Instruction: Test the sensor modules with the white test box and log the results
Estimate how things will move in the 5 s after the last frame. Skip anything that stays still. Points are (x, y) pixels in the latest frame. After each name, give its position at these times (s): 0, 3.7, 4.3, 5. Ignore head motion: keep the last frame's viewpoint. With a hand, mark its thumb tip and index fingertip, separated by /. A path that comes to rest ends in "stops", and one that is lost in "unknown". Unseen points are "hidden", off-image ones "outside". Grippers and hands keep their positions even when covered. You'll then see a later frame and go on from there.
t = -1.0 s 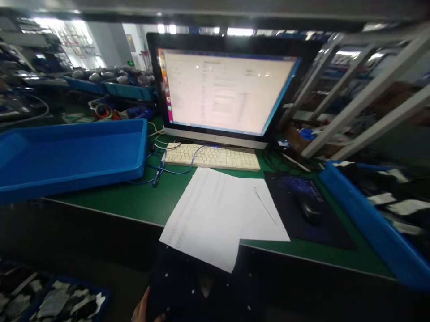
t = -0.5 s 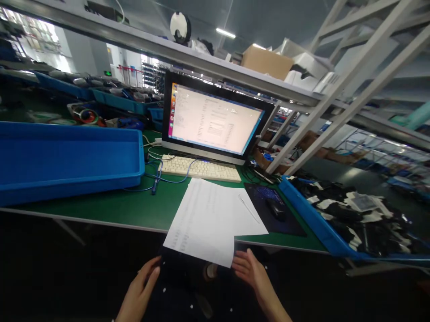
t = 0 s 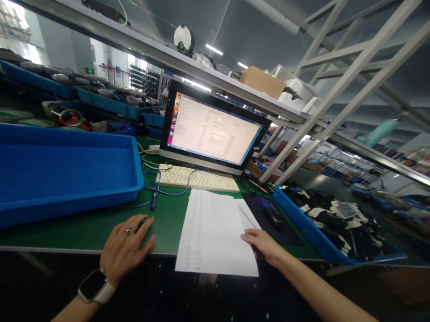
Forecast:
printed paper log sheet: (216, 232) (224, 195) stops
white and black sensor module box: hidden hidden (367, 225) (342, 209)

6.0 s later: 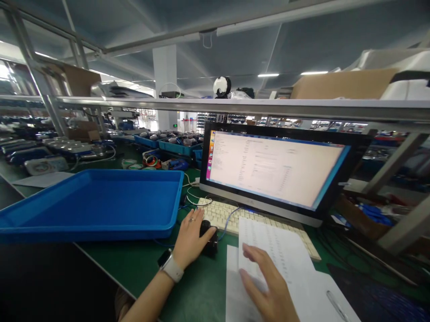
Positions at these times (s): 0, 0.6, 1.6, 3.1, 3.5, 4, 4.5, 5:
white and black sensor module box: (208, 235) (208, 259) (210, 248) (207, 247) (209, 248) (209, 249) (217, 258) (216, 257)
left hand: (211, 231)/(206, 214) (205, 275)/(206, 244) (210, 264)/(212, 251) (211, 264)/(211, 249) (209, 264)/(211, 250) (210, 264)/(212, 252) (216, 275)/(219, 262) (216, 274)/(219, 260)
right hand: (247, 272)/(243, 249) (273, 276)/(270, 254) (290, 259)/(294, 286) (298, 261)/(299, 291) (296, 260)/(299, 288) (293, 259)/(297, 288) stops

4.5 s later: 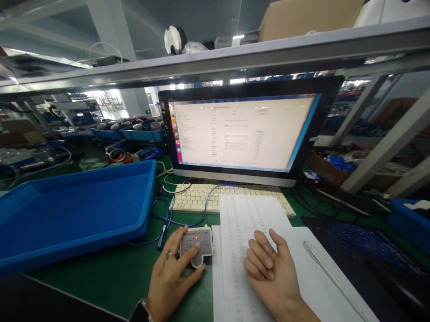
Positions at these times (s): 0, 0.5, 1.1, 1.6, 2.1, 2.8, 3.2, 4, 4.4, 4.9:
blue probe with cable: (161, 240) (161, 240) (161, 240) (161, 240) (161, 240) (157, 238) (169, 228) (182, 238) (178, 230) (168, 232)
left hand: (196, 261)/(197, 249) (197, 261)/(197, 246) (197, 261)/(198, 246) (198, 260)/(198, 246) (198, 261)/(197, 244) (165, 235)/(163, 233) (168, 225)/(169, 221) (181, 238)/(181, 226) (177, 233)/(170, 212) (168, 225)/(161, 212)

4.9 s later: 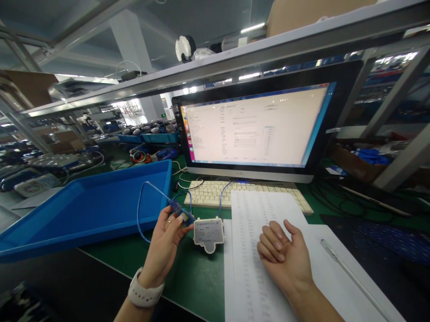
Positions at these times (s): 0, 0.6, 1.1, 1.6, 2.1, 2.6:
blue probe with cable: (182, 214) (184, 216) (233, 274) (230, 264) (187, 219) (197, 223)
left hand: (184, 214)/(177, 203) (188, 220)/(184, 212) (237, 281)/(230, 259) (231, 266)/(228, 246) (188, 216)/(183, 210) (199, 230)/(198, 221)
right hand: (281, 219)/(284, 240) (275, 219)/(277, 240) (233, 250)/(237, 254) (232, 252)/(231, 248) (241, 237)/(235, 233) (242, 236)/(236, 232)

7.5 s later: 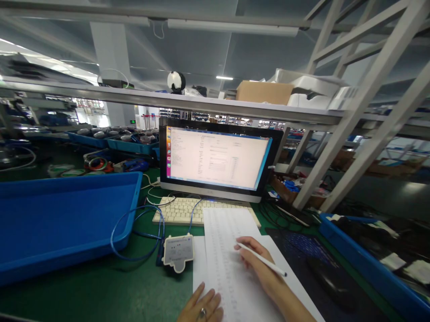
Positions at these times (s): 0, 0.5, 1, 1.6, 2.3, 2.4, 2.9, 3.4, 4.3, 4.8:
white pen: (262, 259) (266, 247) (258, 242) (270, 242) (254, 251) (254, 252) (255, 251) (255, 251) (263, 255) (263, 260)
right hand: (241, 246)/(239, 241) (248, 243)/(249, 244) (245, 244)/(249, 249) (258, 240)/(264, 251) (245, 253)/(251, 263) (245, 253)/(251, 263) (246, 254)/(253, 264) (247, 254)/(253, 263) (251, 247)/(258, 258) (249, 247)/(255, 257)

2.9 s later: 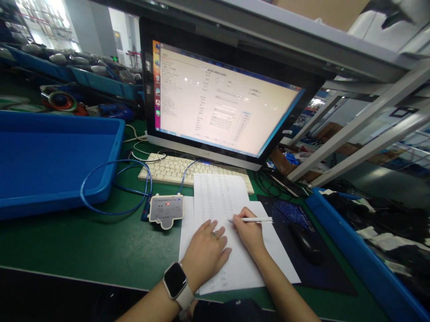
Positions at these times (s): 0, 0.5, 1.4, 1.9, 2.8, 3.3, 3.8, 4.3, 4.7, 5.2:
left hand: (229, 250)/(227, 242) (229, 249)/(227, 242) (228, 243)/(227, 241) (226, 239)/(223, 236) (229, 247)/(227, 236) (226, 246)/(230, 237) stops

